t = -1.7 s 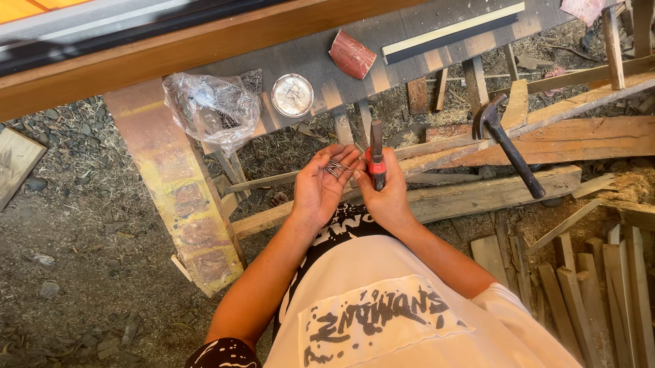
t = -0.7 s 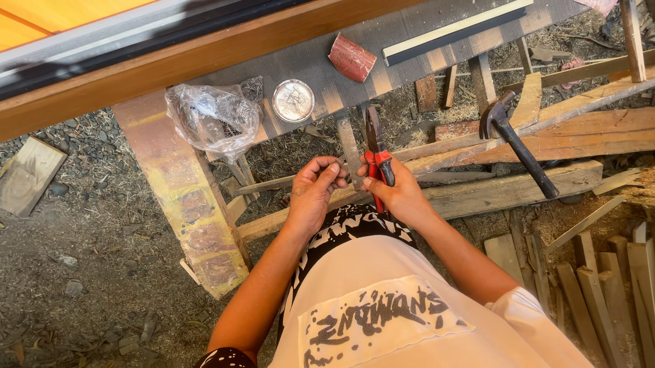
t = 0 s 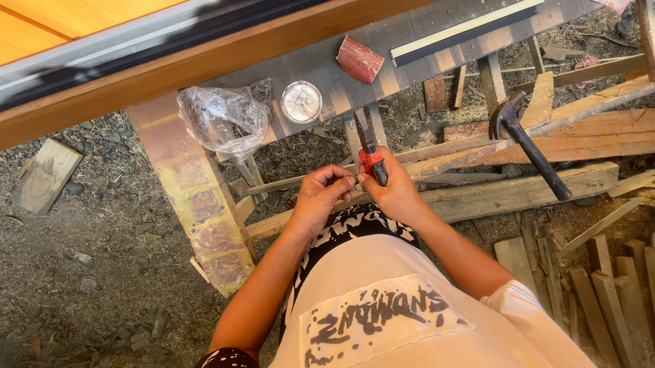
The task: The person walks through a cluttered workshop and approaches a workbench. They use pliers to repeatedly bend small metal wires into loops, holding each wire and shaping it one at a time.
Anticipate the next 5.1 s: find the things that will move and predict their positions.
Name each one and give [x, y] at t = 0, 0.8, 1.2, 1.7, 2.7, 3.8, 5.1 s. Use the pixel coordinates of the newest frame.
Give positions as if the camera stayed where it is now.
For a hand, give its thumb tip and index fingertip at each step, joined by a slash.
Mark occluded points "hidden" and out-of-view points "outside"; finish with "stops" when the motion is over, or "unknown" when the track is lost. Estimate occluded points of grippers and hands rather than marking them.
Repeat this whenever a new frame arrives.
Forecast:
red and black pliers: [370, 154] [372, 151] [381, 146] [381, 152] [362, 176] [365, 179] [403, 174]
bunch of small metal wires: hidden hidden [340, 185] hidden hidden hidden [314, 144]
left hand: [351, 180]/[353, 181] [351, 169]/[354, 170] [342, 174]/[353, 166] [342, 160]/[342, 166] [339, 154]/[340, 163] [346, 160]/[345, 165] [312, 126]/[326, 125]
right hand: [360, 176]/[361, 159] [360, 166]/[365, 151] [363, 163]/[368, 151] [367, 174]/[366, 154] [363, 201]/[357, 182] [354, 201]/[359, 192] [381, 193]/[387, 182]

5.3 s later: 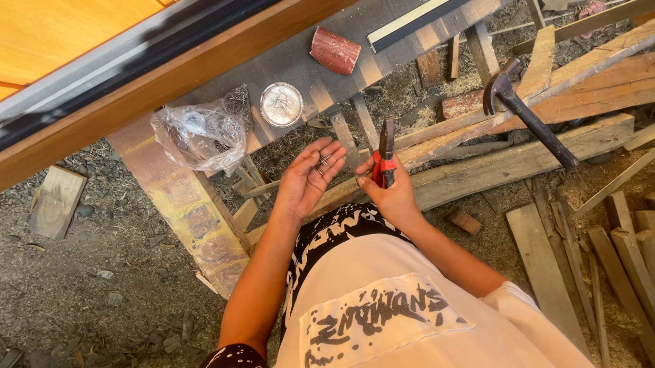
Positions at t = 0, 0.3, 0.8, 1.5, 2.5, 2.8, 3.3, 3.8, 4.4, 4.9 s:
red and black pliers: [387, 159] [359, 164] [335, 176] [322, 202] [357, 168] [351, 171] [351, 174] [352, 176] [375, 169] [403, 156]
left hand: [315, 152]/[328, 139] [322, 162]/[334, 148] [328, 167]/[342, 151] [328, 172]/[341, 156] [313, 167]/[315, 171] [321, 162]/[324, 164] [323, 164]/[326, 168] [329, 167]/[331, 170] [359, 154]/[360, 157] [285, 112]/[287, 112]
right hand: [361, 179]/[369, 162] [343, 173]/[351, 153] [348, 182]/[341, 161] [339, 189]/[325, 177] [360, 197]/[347, 173] [356, 201]/[344, 187] [351, 200]/[347, 185] [346, 199]/[349, 192] [364, 190]/[369, 186] [390, 171]/[397, 164]

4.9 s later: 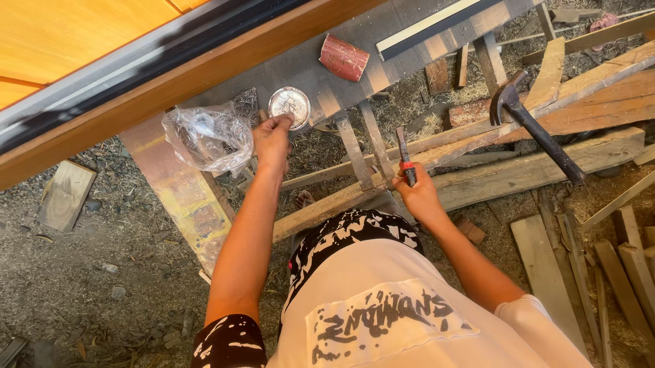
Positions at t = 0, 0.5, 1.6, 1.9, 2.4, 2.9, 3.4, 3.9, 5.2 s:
red and black pliers: [406, 163] [380, 162] [382, 156] [377, 169] [365, 179] [363, 179] [364, 183] [380, 189] [363, 178]
left hand: [291, 116]/[292, 115] [338, 157]/[351, 143] [348, 168]/[352, 166] [334, 166]/[340, 161] [342, 167]/[343, 164] [341, 168]/[343, 165] [345, 169]/[347, 167] [363, 173]/[363, 170] [335, 165]/[345, 148]
right hand: [393, 177]/[400, 170] [357, 176]/[368, 158] [361, 174]/[366, 163] [373, 195]/[365, 176] [366, 205]/[360, 188] [363, 207]/[360, 189] [358, 203]/[363, 191] [369, 207]/[373, 200] [350, 184]/[357, 166]

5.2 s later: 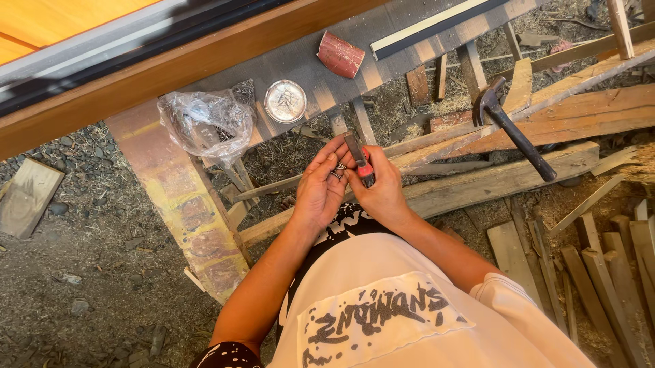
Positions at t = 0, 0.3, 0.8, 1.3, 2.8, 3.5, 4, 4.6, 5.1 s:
red and black pliers: [361, 165] [360, 168] [382, 143] [383, 137] [365, 172] [365, 177] [380, 191] [414, 162] [382, 162]
bunch of small metal wires: [337, 171] [338, 172] [331, 171] hidden hidden hidden hidden hidden [318, 160]
left hand: [332, 154]/[341, 138] [329, 156]/[341, 140] [324, 158]/[337, 151] [346, 157]/[351, 155] [342, 159]/[345, 158] [346, 168]/[349, 167] [365, 178]/[367, 179] [297, 126]/[300, 123] [318, 143]/[327, 132]
right hand: [348, 171]/[356, 152] [352, 174]/[356, 157] [357, 162]/[362, 152] [358, 158]/[363, 147] [364, 196]/[360, 178] [361, 197]/[367, 187] [372, 206]/[374, 202] [406, 178]/[412, 175] [361, 178]/[367, 164]

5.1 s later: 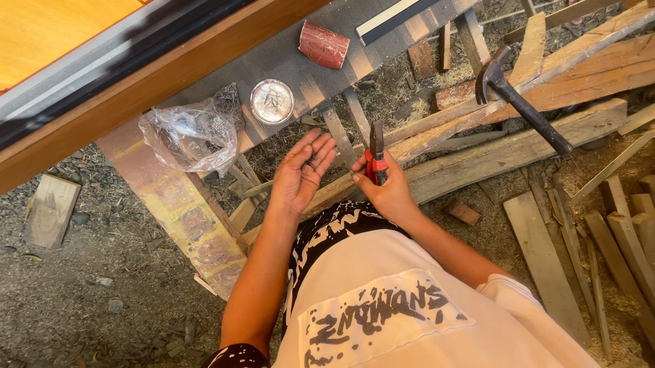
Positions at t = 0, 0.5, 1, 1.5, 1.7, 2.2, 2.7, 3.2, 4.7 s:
red and black pliers: [377, 159] [342, 161] [379, 144] [363, 163] [359, 167] [357, 169] [356, 171] [377, 177] [356, 155]
bunch of small metal wires: [310, 163] [332, 177] hidden hidden hidden hidden hidden hidden [335, 167]
left hand: [308, 146]/[317, 132] [330, 160]/[338, 147] [341, 159]/[344, 156] [334, 159]/[336, 153] [336, 161]/[338, 156] [334, 162]/[335, 159] [336, 164]/[337, 160] [361, 164]/[363, 161] [331, 153]/[338, 135]
right hand: [356, 178]/[361, 163] [344, 170]/[343, 153] [354, 162]/[359, 151] [364, 189]/[357, 169] [363, 193]/[356, 174] [362, 193]/[358, 166] [356, 194]/[356, 178] [372, 193]/[374, 187] [343, 167]/[349, 148]

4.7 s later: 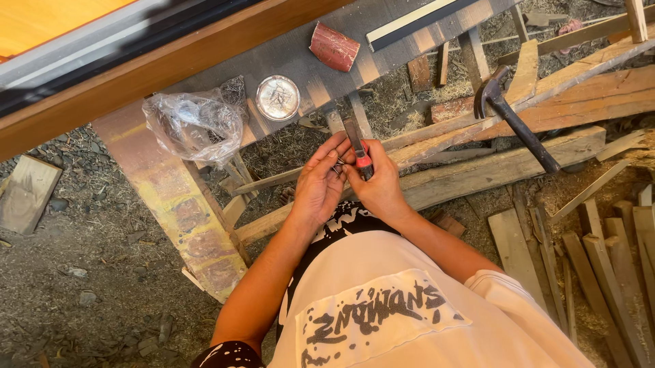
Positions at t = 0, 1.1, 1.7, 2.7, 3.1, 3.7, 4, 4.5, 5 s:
red and black pliers: [360, 155] [381, 149] [375, 145] [374, 143] [366, 149] [353, 168] [353, 168] [365, 176] [392, 148]
left hand: [335, 152]/[342, 135] [339, 157]/[343, 155] [340, 156]/[344, 154] [340, 161]/[344, 156] [337, 155]/[339, 156] [331, 156]/[329, 154] [330, 156]/[329, 155] [345, 162]/[345, 162] [341, 148]/[340, 148]
right hand: [346, 166]/[354, 148] [356, 166]/[360, 155] [350, 164]/[356, 152] [350, 161]/[357, 149] [351, 173]/[349, 156] [354, 194]/[348, 174] [356, 191]/[352, 168] [357, 193]/[360, 178] [390, 161]/[399, 154]

